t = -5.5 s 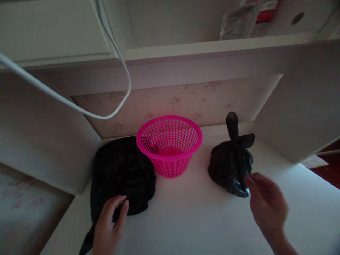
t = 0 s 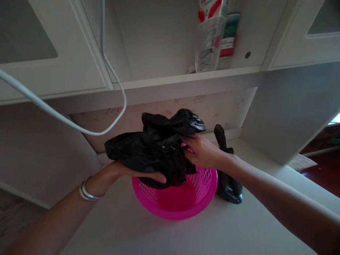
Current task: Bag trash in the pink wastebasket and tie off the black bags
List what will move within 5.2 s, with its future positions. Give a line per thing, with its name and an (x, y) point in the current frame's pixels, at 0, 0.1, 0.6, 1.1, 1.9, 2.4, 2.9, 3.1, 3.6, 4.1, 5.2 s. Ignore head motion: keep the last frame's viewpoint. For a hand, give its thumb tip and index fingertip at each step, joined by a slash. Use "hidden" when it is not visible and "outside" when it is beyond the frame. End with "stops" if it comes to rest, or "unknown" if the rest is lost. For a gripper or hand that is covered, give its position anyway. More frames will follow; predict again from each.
open black bin liner: (158, 147) (152, 159) (173, 145) (170, 162) (173, 168) (181, 191) (174, 182) (174, 182) (168, 192) (160, 190) (157, 202)
left hand: (156, 179)/(162, 160) (135, 184)/(140, 169) (150, 156)/(150, 163) (137, 167)/(138, 162) (128, 168)/(135, 167) (114, 189)/(132, 195) (122, 163)/(127, 163) (143, 153)/(143, 151) (130, 150)/(130, 154) unknown
right hand: (184, 148)/(176, 146) (181, 156)/(174, 156) (194, 147)/(193, 149) (202, 172)/(196, 158) (211, 167)/(199, 171) unknown

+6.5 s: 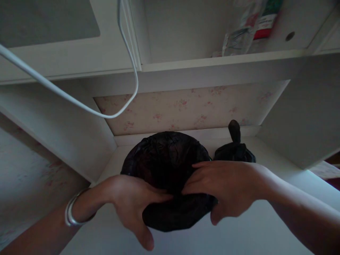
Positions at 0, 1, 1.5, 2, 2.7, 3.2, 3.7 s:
pink plastic wastebasket: (168, 181) (172, 180) (166, 175) (173, 174) (172, 180) (175, 175) (172, 182)
open black bin liner: (168, 178) (171, 179) (166, 172) (172, 172) (172, 181) (174, 171) (172, 180)
left hand: (148, 254)/(177, 206) (124, 184)/(144, 192) (187, 224)/(186, 191) unknown
right hand: (214, 230)/(188, 205) outside/(173, 210) (206, 218)/(179, 192) (219, 238)/(172, 199) (229, 228)/(190, 197) (190, 222)/(188, 212) unknown

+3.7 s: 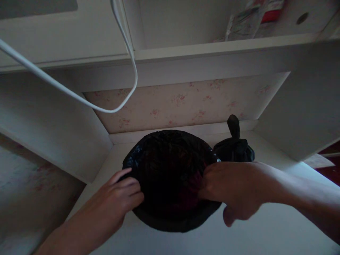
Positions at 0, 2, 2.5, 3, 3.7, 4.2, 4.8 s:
pink plastic wastebasket: (172, 180) (181, 186) (177, 184) (173, 180) (172, 177) (172, 177) (174, 176)
open black bin liner: (172, 179) (182, 187) (177, 182) (173, 180) (171, 176) (172, 175) (174, 174)
left hand: (127, 197)/(143, 208) (128, 188)/(146, 199) (158, 223)/(171, 218) (151, 212)/(156, 188) (138, 161)/(138, 152) (170, 242)/(173, 204) (165, 226)/(183, 205)

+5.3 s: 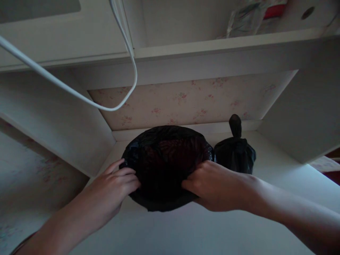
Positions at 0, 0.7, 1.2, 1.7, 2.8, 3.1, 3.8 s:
left hand: (127, 188)/(147, 193) (141, 200)/(155, 192) (141, 195)/(149, 202) (127, 180)/(147, 183) (129, 191)/(157, 182) (166, 202)/(172, 191) (141, 188)/(154, 190)
right hand: (195, 195)/(195, 193) (193, 192)/(190, 192) (197, 183)/(188, 179) (199, 197)/(193, 188) (182, 203)/(185, 189) (193, 208)/(186, 191) (196, 194)/(188, 186)

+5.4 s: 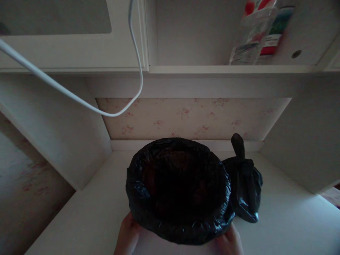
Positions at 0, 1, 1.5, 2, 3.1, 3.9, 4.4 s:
open black bin liner: (179, 191) (179, 192) (181, 195) (179, 195) (173, 181) (174, 183) (187, 171)
left hand: (145, 215)/(148, 214) (145, 215)/(149, 217) (150, 214)/(151, 214) (139, 208)/(126, 195) (133, 200)/(129, 172) (135, 184)/(137, 169) (149, 186)/(151, 178)
right hand: (211, 218)/(210, 211) (210, 210)/(210, 201) unknown

